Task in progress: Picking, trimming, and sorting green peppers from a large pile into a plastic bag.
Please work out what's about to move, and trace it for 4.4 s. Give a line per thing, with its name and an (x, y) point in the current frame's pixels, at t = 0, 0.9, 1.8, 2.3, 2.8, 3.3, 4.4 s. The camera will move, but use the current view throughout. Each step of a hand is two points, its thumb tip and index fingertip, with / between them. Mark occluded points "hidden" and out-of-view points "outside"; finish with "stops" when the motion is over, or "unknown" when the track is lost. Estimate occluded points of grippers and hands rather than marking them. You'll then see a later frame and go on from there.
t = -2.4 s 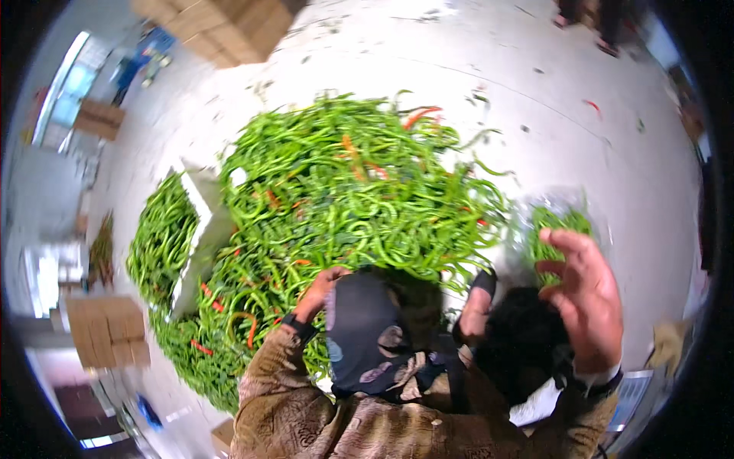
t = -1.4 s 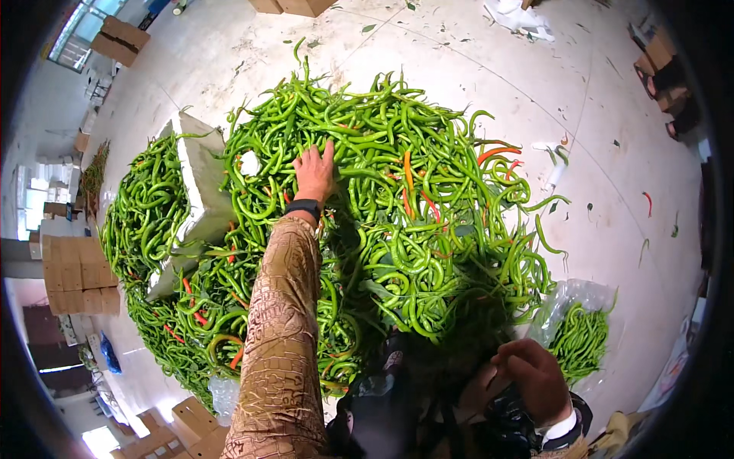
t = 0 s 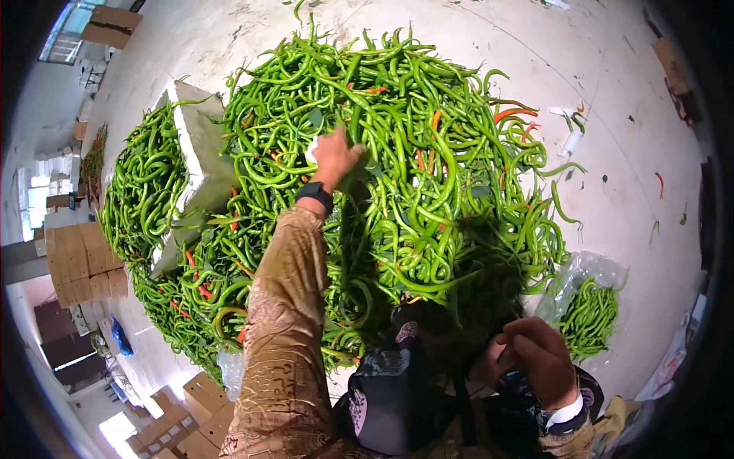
crumpled white paper: (313, 149) (345, 150) stops
handful of green peppers: hidden (440, 223) (450, 201) (468, 215) hidden hidden hidden
left hand: (358, 147)/(340, 133) (418, 206)/(416, 205) (429, 214)/(422, 195) (440, 244)/(442, 223) (394, 217)/(380, 216) (381, 235)/(380, 211) (357, 279)/(364, 273)
right hand: (521, 340)/(510, 332) (525, 348)/(513, 338) (528, 348)/(518, 338) (526, 343)/(516, 333) (509, 345)/(501, 332) (522, 330)/(504, 317) (558, 344)/(548, 332)

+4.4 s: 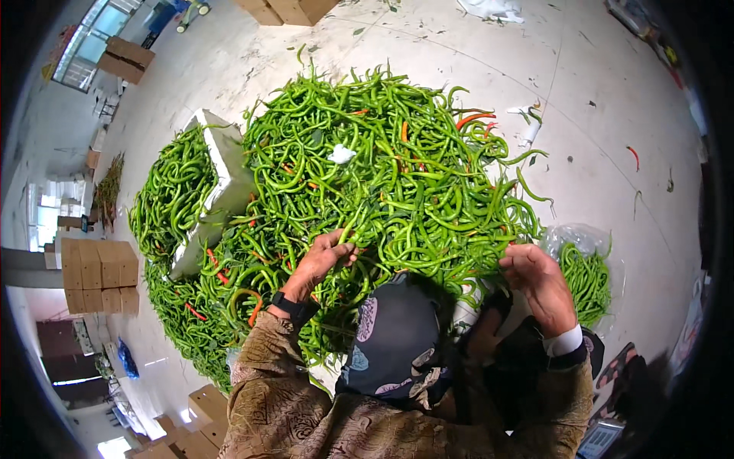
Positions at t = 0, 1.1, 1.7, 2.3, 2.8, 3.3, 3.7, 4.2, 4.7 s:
bunch of long green peppers: (356, 224) (419, 201) (430, 187) (451, 196) (404, 164) hidden hidden hidden hidden
left hand: (350, 242)/(356, 239) (408, 216)/(412, 198) (423, 209)/(423, 193) (428, 212)/(428, 189) (381, 190)/(381, 170) (395, 235)/(374, 204) (214, 290)/(199, 289) (319, 288)/(321, 275) (374, 214)/(371, 206)
right hand: (519, 256)/(509, 252) (566, 238)/(550, 225) (554, 242)/(539, 231) (534, 264)/(514, 252) (534, 243)/(523, 232) (517, 241)/(510, 233) (518, 248)/(511, 241) (510, 253)/(504, 247) (468, 271)/(458, 269)

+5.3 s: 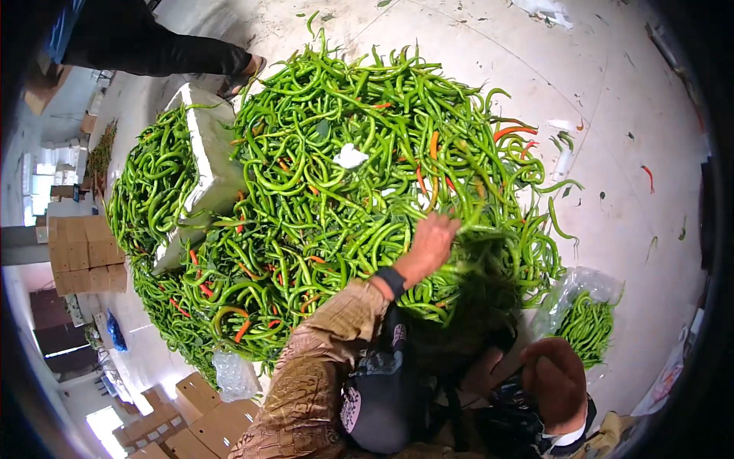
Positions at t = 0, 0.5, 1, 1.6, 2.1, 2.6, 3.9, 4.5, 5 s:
curved green pepper: hidden hidden hidden hidden (455, 219) (466, 267) (526, 311) (527, 314) (538, 316)
pair of long green peppers: hidden hidden hidden hidden hidden hidden hidden (385, 170) (424, 221)
left hand: (444, 236)/(457, 220) (413, 168)/(403, 146) (400, 171)/(396, 157) (423, 157)/(417, 150) (440, 201)/(451, 202) (448, 273)/(455, 275) (442, 275)/(447, 254) (390, 188)/(391, 180) (407, 235)/(423, 219)
right hand: (545, 362)/(536, 353) (547, 348)/(537, 340) (543, 353)/(535, 343) (545, 352)/(536, 345) (542, 353)/(531, 348) (512, 362)/(501, 354) (518, 326)/(509, 325) (502, 339)/(503, 335) (512, 335)/(506, 335)

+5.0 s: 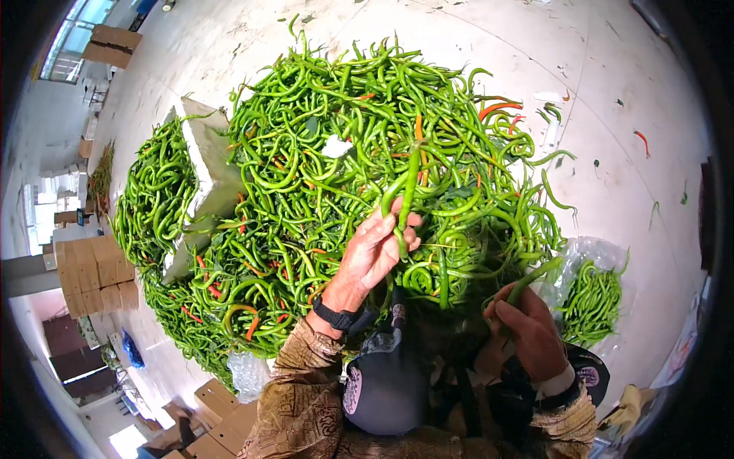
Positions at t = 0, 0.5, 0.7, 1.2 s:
curved green pepper: (528, 281) (523, 278) (549, 273) (545, 263)
pair of long green peppers: (404, 201) (510, 286) (527, 283) (524, 267)
left hand: (389, 216)/(404, 200) (484, 312)/(486, 296) (469, 239)/(471, 231) (392, 155)/(379, 135)
right hand: (503, 302)/(498, 304) (499, 310)/(498, 290) (516, 312)/(517, 293) (523, 287)/(519, 289)

